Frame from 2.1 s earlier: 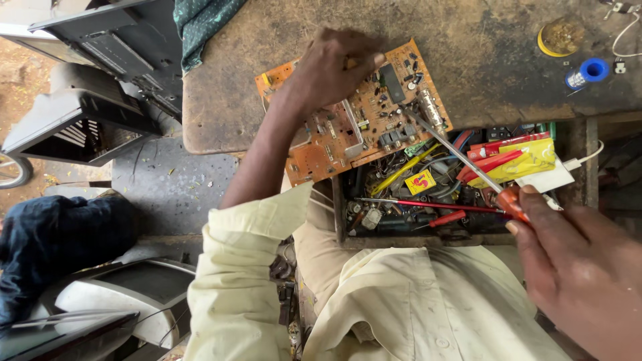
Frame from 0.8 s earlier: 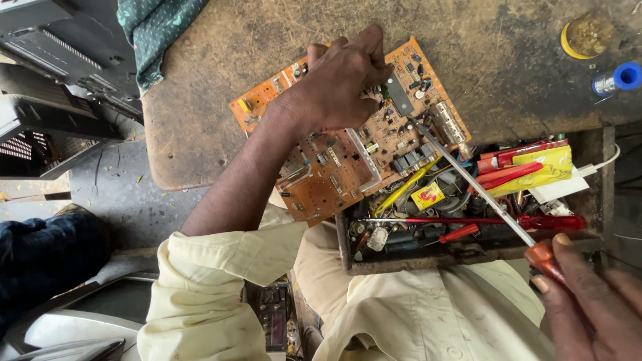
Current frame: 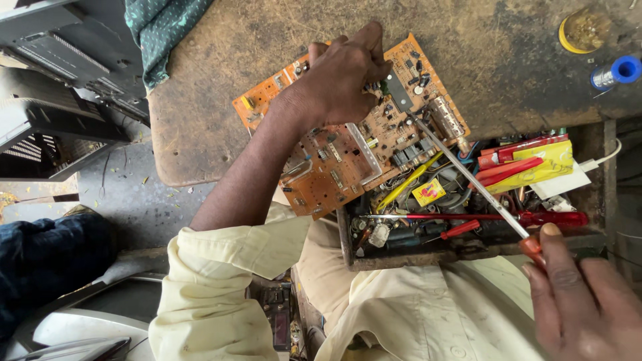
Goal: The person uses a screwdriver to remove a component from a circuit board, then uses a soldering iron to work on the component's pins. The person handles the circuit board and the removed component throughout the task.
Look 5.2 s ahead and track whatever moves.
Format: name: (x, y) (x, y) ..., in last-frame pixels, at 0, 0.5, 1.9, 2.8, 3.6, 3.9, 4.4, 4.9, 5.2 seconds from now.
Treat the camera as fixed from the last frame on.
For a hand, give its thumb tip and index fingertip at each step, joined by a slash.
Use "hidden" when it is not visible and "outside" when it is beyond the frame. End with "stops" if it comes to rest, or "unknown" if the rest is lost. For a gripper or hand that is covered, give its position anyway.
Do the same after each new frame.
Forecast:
long screwdriver with red-orange handle: (505, 214) (498, 213) (491, 213) (490, 208) (491, 207) (492, 209) (493, 207) (502, 209) (497, 203)
left hand: (367, 99)/(385, 81) (365, 96)/(381, 81) (368, 98)/(378, 84) (367, 95)/(370, 75) (364, 93)/(374, 68) (362, 94)/(371, 72) (373, 96)/(386, 74) (396, 79)/(383, 69) (394, 88)/(398, 40)
right hand: (548, 269)/(557, 227) (531, 264)/(535, 228) (520, 269)/(529, 245) (520, 267)/(526, 233) (516, 257)/(529, 228) (522, 255)/(526, 228) (523, 263)/(532, 237) (545, 266)/(550, 227) (541, 268)/(546, 226)

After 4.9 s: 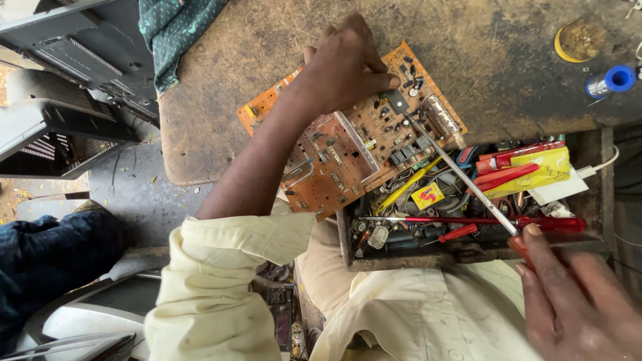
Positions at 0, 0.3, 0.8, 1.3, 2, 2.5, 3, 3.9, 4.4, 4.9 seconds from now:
orange circuit board: (350, 130) (349, 129) (349, 125) (343, 117) (337, 111) (335, 107) (334, 106) (348, 111) (354, 113) (357, 113)
long screwdriver with red-orange handle: (494, 211) (494, 201) (491, 194) (481, 170) (481, 162) (477, 156) (475, 149) (518, 174) (570, 246) (502, 232)
left hand: (394, 85)/(382, 76) (392, 94)/(396, 48) (393, 91)/(385, 68) (391, 77)/(381, 56) (378, 75)/(362, 69) (379, 72)/(361, 63) (377, 69)/(360, 63) (394, 67)/(391, 22) (402, 80)/(386, 34) (404, 77)/(382, 37)
right hand: (534, 266)/(538, 228) (532, 268)/(537, 227) (519, 254)/(524, 223) (519, 233)/(521, 199) (530, 230)/(526, 192) (514, 213)/(520, 178) (517, 207)/(514, 171) (552, 228)/(565, 186) (591, 272)/(604, 237) (514, 239)/(520, 216)

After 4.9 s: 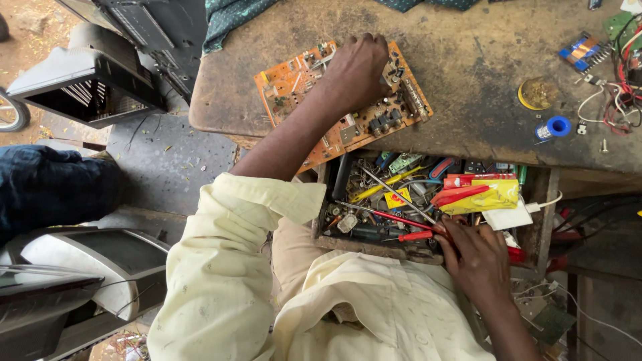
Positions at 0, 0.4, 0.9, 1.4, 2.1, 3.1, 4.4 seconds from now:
orange circuit board: (341, 106) (344, 105) (344, 104) (349, 101) (338, 96) hidden (375, 90)
long screwdriver with red-orange handle: (416, 209) (416, 207) (417, 208) (418, 229) (418, 229) (418, 229) (436, 198)
left hand: (383, 87)/(372, 53) (382, 83)/(377, 68) (386, 84)/(374, 70) (387, 73)/(412, 42) (338, 118)/(342, 106) unknown
right hand: (439, 238)/(446, 218) (442, 236)/(451, 218) (439, 234)/(446, 214) (459, 211)/(486, 184) (412, 75)/(401, 43) (369, 198)/(372, 163) (467, 231)/(473, 206)

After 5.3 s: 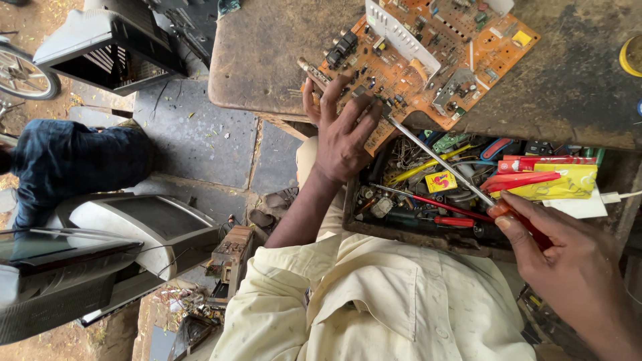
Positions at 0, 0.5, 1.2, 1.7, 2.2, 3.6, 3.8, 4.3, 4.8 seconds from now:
orange circuit board: (419, 58) (416, 56) (412, 56) (412, 54) (408, 51) (408, 41) (407, 41) (404, 42) (401, 57)
long screwdriver with red-orange handle: (473, 188) (480, 183) (463, 188) (456, 187) (468, 175) (460, 163) (461, 155) (467, 158) (486, 214)
long black IC chip: (370, 101) (367, 100) (365, 101) (364, 102) (363, 100) (362, 95) (360, 96) (355, 98) (396, 137)
left hand: (380, 124)/(382, 104) (373, 124)/(379, 107) (371, 121)/(377, 105) (377, 126)/(375, 102) (393, 130)/(376, 100) (380, 112)/(366, 86) (376, 112)/(364, 89) (371, 109)/(362, 91) (383, 140)/(397, 122)
right hand: (504, 218)/(507, 192) (520, 213)/(522, 184) (497, 220)/(503, 194) (486, 214)/(488, 190) (502, 197)/(501, 175) (484, 181)/(485, 159) (491, 170)/(487, 151) (514, 186)/(519, 161) (529, 246)/(536, 218)

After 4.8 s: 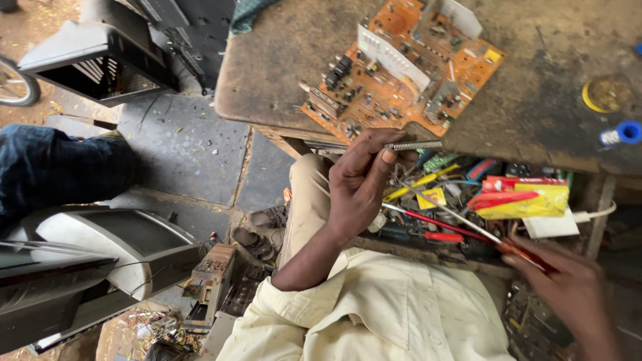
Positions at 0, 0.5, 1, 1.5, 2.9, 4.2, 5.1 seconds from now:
orange circuit board: (403, 72) (403, 72) (403, 72) (403, 72) (403, 72) (345, 45) (353, 66)
long black IC chip: (413, 145) (450, 190) (469, 193) (463, 194) (473, 189) (370, 168) (456, 171)
left hand: (390, 153)/(402, 137) (425, 190)/(437, 172) (438, 198)/(449, 171) (437, 196)/(445, 167) (469, 210)/(468, 171) (365, 175)/(341, 137) (442, 173)/(444, 161)
right hand: (513, 260)/(518, 234) (473, 217)/(493, 186) (491, 206)/(493, 189) (488, 210)/(485, 193) (471, 216)/(481, 207) (375, 37)/(375, 39) (471, 179)/(469, 171)

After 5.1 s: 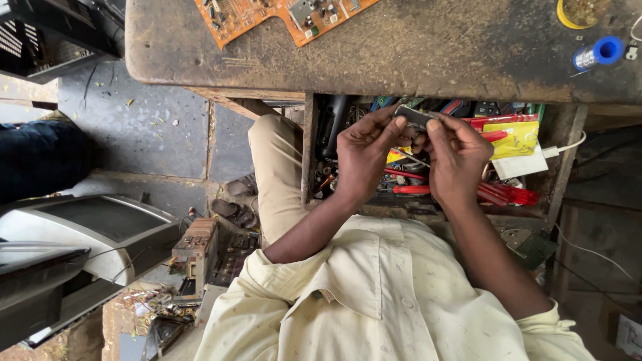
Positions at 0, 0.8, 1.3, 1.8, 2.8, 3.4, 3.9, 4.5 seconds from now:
long black IC chip: (415, 117) (432, 109) (437, 107) (437, 107) (442, 108) (446, 121) (452, 124) (443, 129)
left hand: (399, 121)/(402, 108) (414, 110)/(420, 110) (419, 112)/(427, 113) (421, 107)/(426, 117) (422, 103)/(425, 115) (425, 124)/(432, 116) (426, 128)/(434, 105) (419, 126)/(426, 111)
right hand: (432, 124)/(430, 115) (451, 112)/(448, 110) (458, 109)/(452, 111) (459, 106)/(452, 117) (474, 108)/(457, 115) (460, 128)/(463, 115) (471, 134)/(471, 117) (465, 139)/(466, 119)

